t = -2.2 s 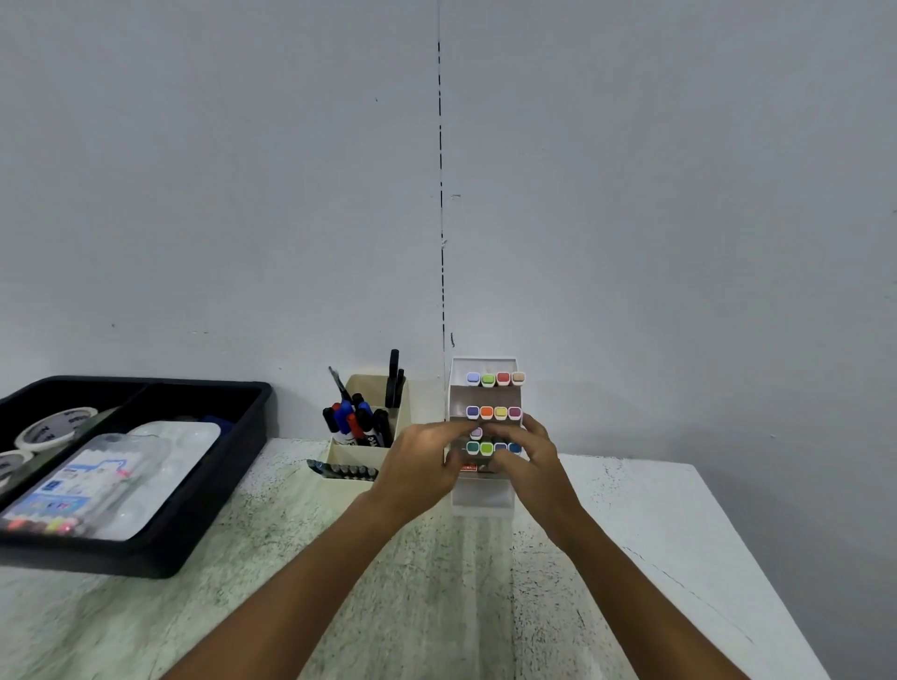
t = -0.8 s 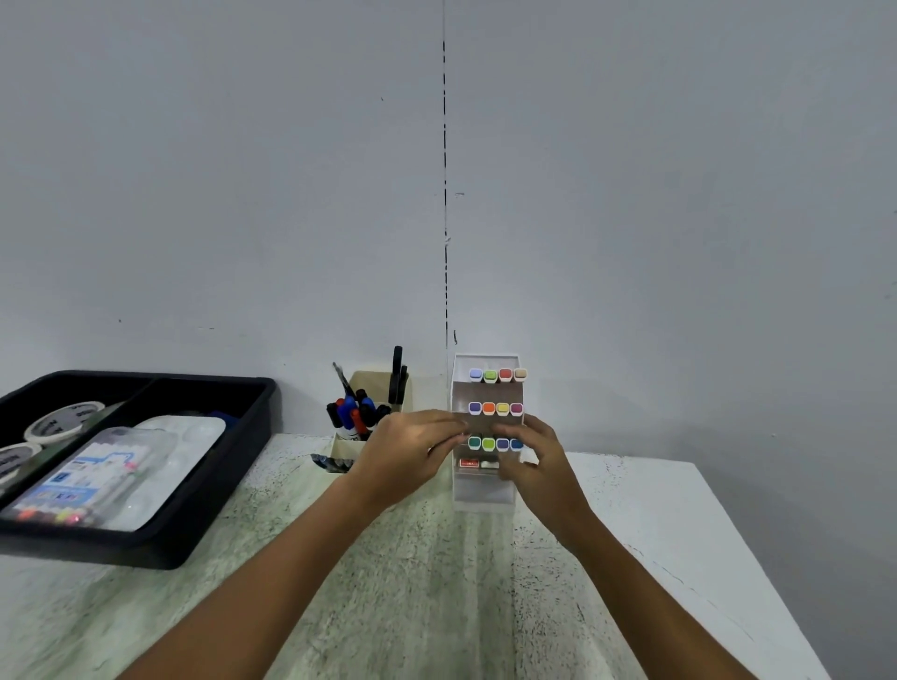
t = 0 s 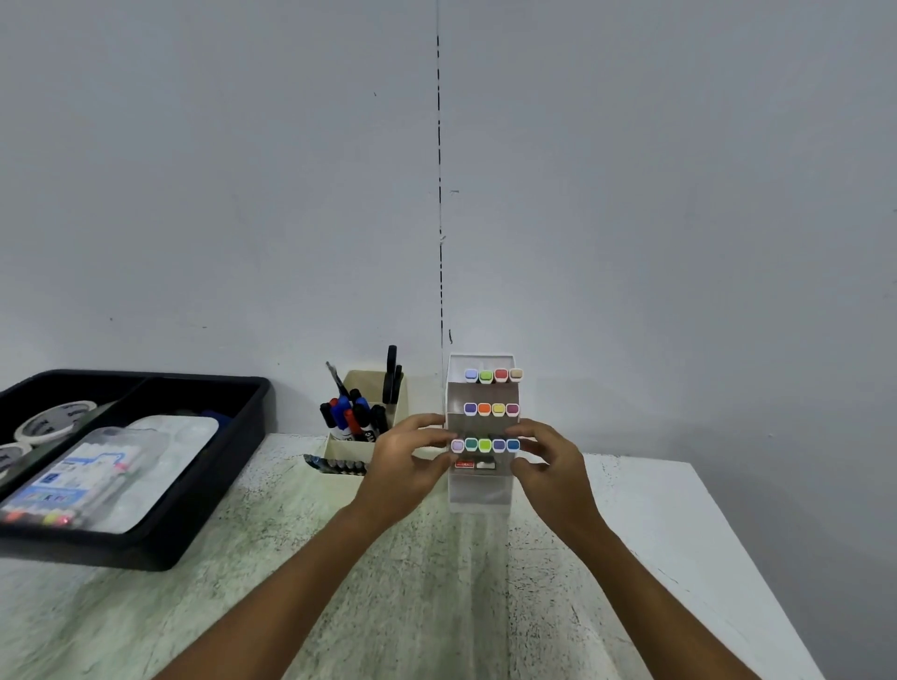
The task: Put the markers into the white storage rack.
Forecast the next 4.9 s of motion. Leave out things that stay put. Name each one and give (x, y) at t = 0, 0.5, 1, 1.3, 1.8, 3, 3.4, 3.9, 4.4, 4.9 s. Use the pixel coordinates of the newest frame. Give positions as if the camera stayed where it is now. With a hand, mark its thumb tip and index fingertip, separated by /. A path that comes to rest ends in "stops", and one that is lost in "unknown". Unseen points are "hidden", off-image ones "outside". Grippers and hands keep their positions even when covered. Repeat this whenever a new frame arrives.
left hand: (455, 451)/(457, 428) (465, 438)/(467, 427) (464, 439)/(466, 427) (463, 442)/(463, 424) (475, 441)/(475, 421) (464, 438)/(472, 420) (463, 439)/(473, 425) (460, 435)/(477, 421) (471, 434)/(481, 418) (458, 440)/(460, 420)
right hand: (511, 459)/(504, 431) (513, 455)/(506, 427) (511, 452)/(511, 434) (513, 451)/(517, 437) (498, 441)/(505, 389) (491, 434)/(505, 396) (480, 443)/(502, 397) (481, 441)/(503, 398) (480, 442)/(503, 397) (490, 442)/(503, 402)

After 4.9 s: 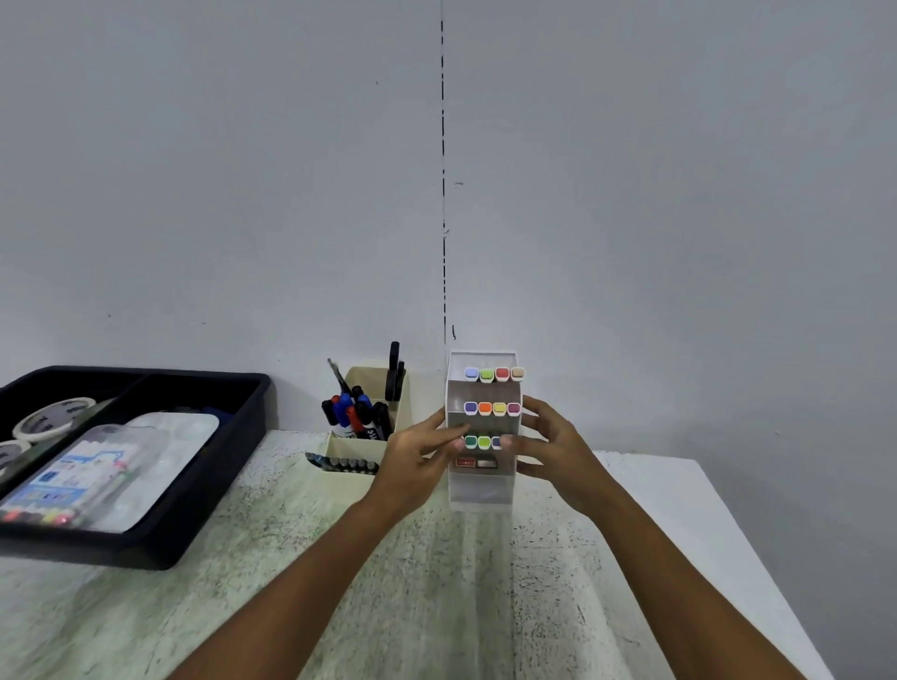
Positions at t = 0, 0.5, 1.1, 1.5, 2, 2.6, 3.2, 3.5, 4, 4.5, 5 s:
cream pen holder: (363, 430) (363, 430) (363, 430) (359, 437) (369, 444) (373, 447) stops
black divided tray: (108, 460) (108, 460) (108, 460) (108, 460) (108, 460) (108, 460) (108, 460) (96, 465) (84, 470) (109, 483) (43, 499)
left hand: (462, 437)/(463, 417) (461, 460)/(452, 426) (395, 510)/(305, 478) (396, 489)/(319, 467) (408, 502)/(333, 473) (399, 517)/(331, 484) (29, 519)/(35, 494) outside outside outside outside
right hand: (494, 440)/(507, 399) (503, 448)/(510, 415) (474, 524)/(489, 431) (452, 494)/(479, 461) (444, 508)/(473, 455) (464, 521)/(496, 484) (106, 547)/(157, 489) (33, 532)/(163, 456) (39, 545)/(192, 458) (101, 562)/(250, 468) (138, 598)/(224, 497)

